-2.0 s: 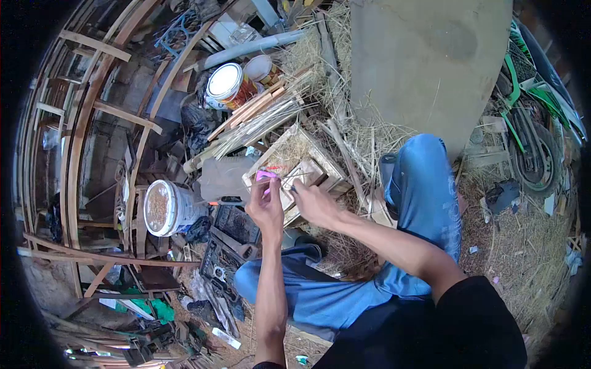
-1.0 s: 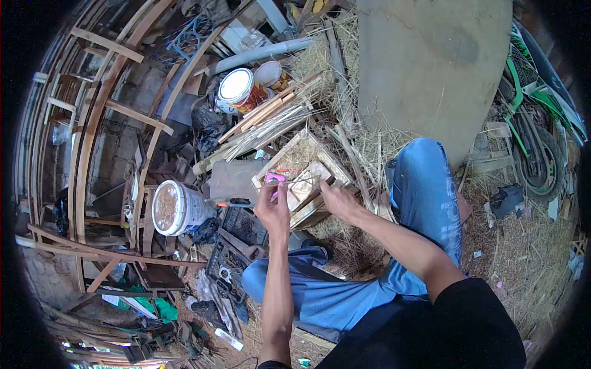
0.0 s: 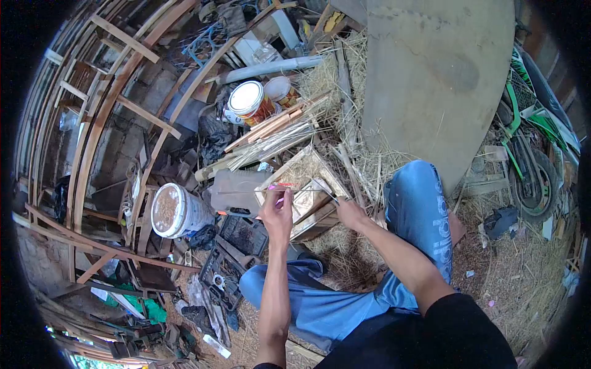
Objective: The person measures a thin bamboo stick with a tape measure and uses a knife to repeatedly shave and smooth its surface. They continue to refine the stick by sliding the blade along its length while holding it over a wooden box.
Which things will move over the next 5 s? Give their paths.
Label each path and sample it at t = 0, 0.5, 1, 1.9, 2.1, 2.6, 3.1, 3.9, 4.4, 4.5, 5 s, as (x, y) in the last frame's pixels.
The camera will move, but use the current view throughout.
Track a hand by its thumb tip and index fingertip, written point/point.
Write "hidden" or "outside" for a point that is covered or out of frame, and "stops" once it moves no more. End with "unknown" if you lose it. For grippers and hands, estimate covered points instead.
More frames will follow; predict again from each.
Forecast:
thin bamboo stick: (280, 190) (284, 189) (282, 195) (284, 195) (283, 196) (283, 198) stops
black-handled knife: (332, 196) (330, 197) (310, 200) (313, 200) (333, 200) (316, 201) (321, 200) (314, 202) (313, 203) (319, 202) (331, 202)
right hand: (343, 202)/(343, 197) (338, 201)/(339, 199) (318, 206)/(320, 204) (316, 204)/(315, 201) (336, 204)/(336, 203) (319, 204)/(322, 202) (325, 204)/(331, 205) (318, 206)/(320, 206) (318, 207)/(324, 211) (322, 208)/(324, 210) (332, 208)/(336, 206)

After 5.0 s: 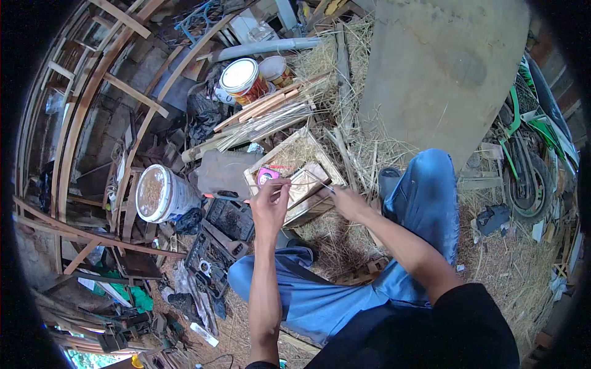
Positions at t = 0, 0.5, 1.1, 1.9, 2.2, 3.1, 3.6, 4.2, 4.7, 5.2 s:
thin bamboo stick: (275, 184) (275, 183) (269, 184) (273, 184) (274, 184) (271, 178) (238, 176) (222, 168) (222, 117) (256, 93)
black-handled knife: (328, 188) (334, 188) (321, 190) (335, 188) (310, 189) (314, 189) (332, 189) (299, 181) (274, 139) (268, 169)
left hand: (286, 183)/(286, 177) (286, 179)/(286, 174) (278, 183)/(277, 179) (285, 180)/(285, 177) (286, 181)/(287, 177) (283, 177)/(282, 175) (262, 174)/(261, 173) (231, 169)/(231, 163) (249, 165)/(255, 158) (271, 174)/(276, 167)
right hand: (329, 194)/(333, 192) (343, 192)/(342, 186) (324, 196)/(327, 193) (337, 190)/(341, 189) (317, 191)/(320, 192) (319, 193)/(326, 194) (336, 194)/(339, 192) (300, 201)/(302, 197) (277, 141)/(282, 133) (274, 168)/(272, 159)

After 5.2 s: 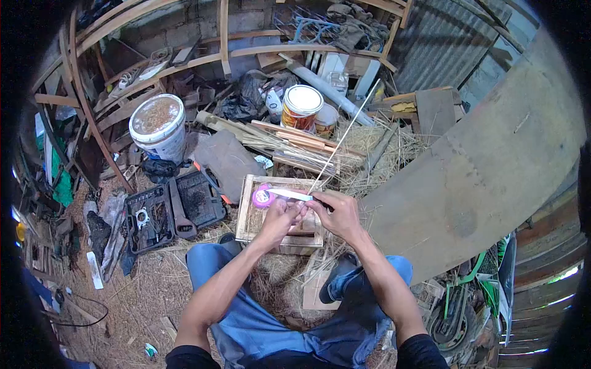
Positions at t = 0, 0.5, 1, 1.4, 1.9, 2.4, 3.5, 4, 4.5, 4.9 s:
thin bamboo stick: (342, 140) (347, 176) (347, 157) (346, 183) (332, 156) (343, 172) (348, 192) (350, 200) (352, 187) (345, 203)
black-handled knife: (306, 197) (361, 165) (313, 205) (397, 167) (321, 186) (356, 170) (342, 193) (381, 177) (336, 188) (379, 177)
left hand: (302, 203)/(308, 200) (305, 222)/(309, 216) (306, 209)/(310, 212) (300, 222)/(301, 225) (301, 204)/(306, 206) (295, 213)/(297, 213) (309, 220)/(312, 217) (307, 224)/(309, 224) (306, 217)/(308, 220) (298, 224)/(301, 230)
right hand: (312, 201)/(314, 193) (363, 171)/(366, 169) (318, 207)/(322, 200) (393, 167)/(394, 164) (328, 191)/(330, 186) (360, 175)/(359, 172) (345, 194)/(342, 198) (386, 177)/(381, 179) (339, 190)/(333, 186) (383, 180)/(375, 181)

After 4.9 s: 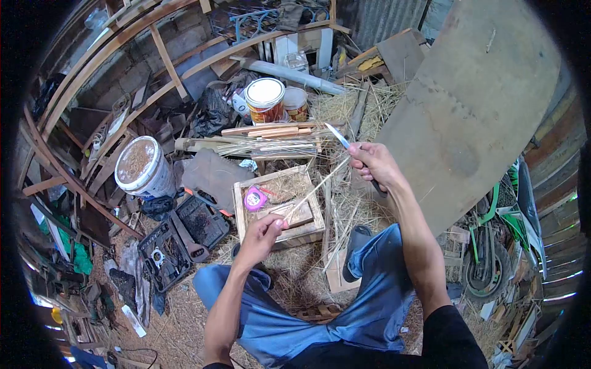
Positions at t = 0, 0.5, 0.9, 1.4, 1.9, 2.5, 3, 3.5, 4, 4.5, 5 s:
thin bamboo stick: (320, 184) (303, 165) (317, 173) (299, 179) (299, 185) (328, 167) (326, 164) (298, 192) (314, 152) (323, 165) (324, 169)
black-handled knife: (347, 145) (377, 138) (329, 155) (307, 167) (337, 140) (361, 136) (309, 169) (395, 139) (289, 192) (303, 187) (319, 171)
left hand: (279, 220)/(285, 224) (268, 213)/(274, 219) (291, 218)/(299, 220) (286, 209)/(286, 206) (281, 219)/(283, 218) (285, 216)/(285, 214) (286, 217)/(287, 216) (263, 223)/(266, 224) (282, 208)/(285, 209) (277, 216)/(278, 213) (279, 219)/(282, 218)
right hand: (351, 147)/(345, 151) (380, 132)/(368, 132) (331, 153)/(327, 160) (310, 167)/(305, 172) (337, 147)/(329, 148) (356, 133)/(347, 133) (313, 167)/(309, 179) (388, 130)/(383, 140) (293, 191)/(293, 191) (308, 184)/(303, 182) (321, 173)/(320, 179)

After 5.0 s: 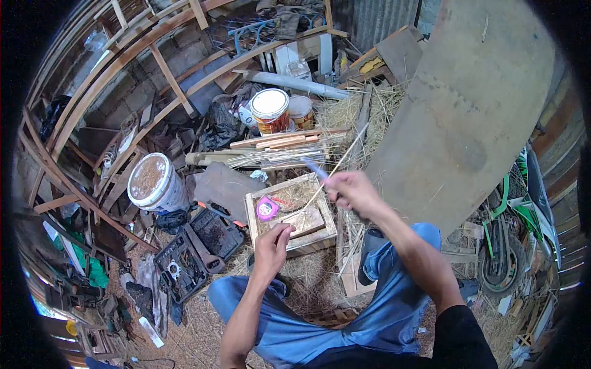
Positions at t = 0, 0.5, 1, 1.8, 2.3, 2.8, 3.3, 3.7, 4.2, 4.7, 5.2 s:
thin bamboo stick: (330, 176) (302, 160) (312, 165) (332, 193) (324, 173) (294, 223) (304, 220) (298, 221) stops
black-handled knife: (325, 178) (342, 163) (334, 169) (376, 146) (338, 173) (317, 191) (313, 191) (308, 194) (306, 202) (304, 200) (313, 186)
left hand: (289, 227)/(291, 226) (274, 223)/(278, 223) (278, 224)/(282, 223) (278, 234)/(281, 236) (286, 230)/(291, 229) (293, 213)/(296, 211) (300, 224)/(307, 218) (295, 224)/(300, 219) (289, 222)/(296, 217) (291, 225)/(297, 221) (291, 227)/(297, 225)
right hand: (327, 180)/(326, 186) (345, 162)/(342, 166) (336, 174)/(329, 168) (376, 147)/(369, 156) (328, 172)/(326, 175) (318, 184)/(320, 203) (316, 190)/(317, 188) (311, 196)/(315, 198) (308, 206)/(312, 206) (302, 208)/(307, 209) (313, 200)/(312, 201)

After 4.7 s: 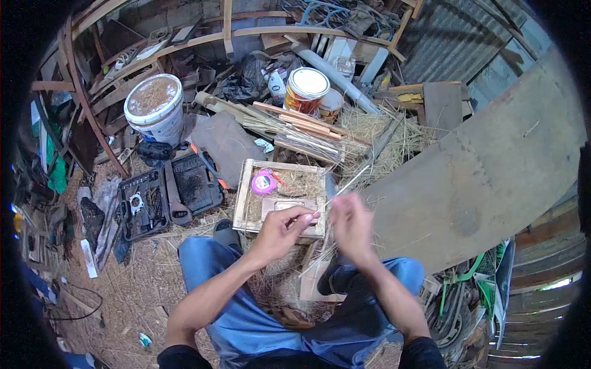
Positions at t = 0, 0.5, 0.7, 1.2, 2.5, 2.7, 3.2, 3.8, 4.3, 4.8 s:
thin bamboo stick: (313, 215) (314, 217) (315, 215) (310, 215) (326, 208) (323, 206) (322, 202) (331, 203) (325, 199) (323, 200)
black-handled knife: (332, 196) (348, 187) (339, 191) (333, 198) (342, 196) (347, 190) (326, 203) (346, 189) (338, 194) (339, 197)
left hand: (311, 216)/(316, 214) (310, 219)/(314, 218) (309, 217)/(314, 217) (307, 217)/(313, 217) (313, 219)/(317, 215) (308, 217)/(312, 211) (304, 215)/(308, 208) (311, 217)/(313, 210) (304, 214)/(308, 206) (301, 213)/(304, 207)
right hand: (327, 203)/(330, 206) (341, 201)/(339, 201) (342, 196)/(342, 200) (332, 206)/(333, 208) (352, 197)/(344, 202) (354, 196)/(348, 200) (333, 206)/(330, 211) (348, 191)/(338, 193) (343, 200)/(337, 201) (343, 196)/(336, 203)

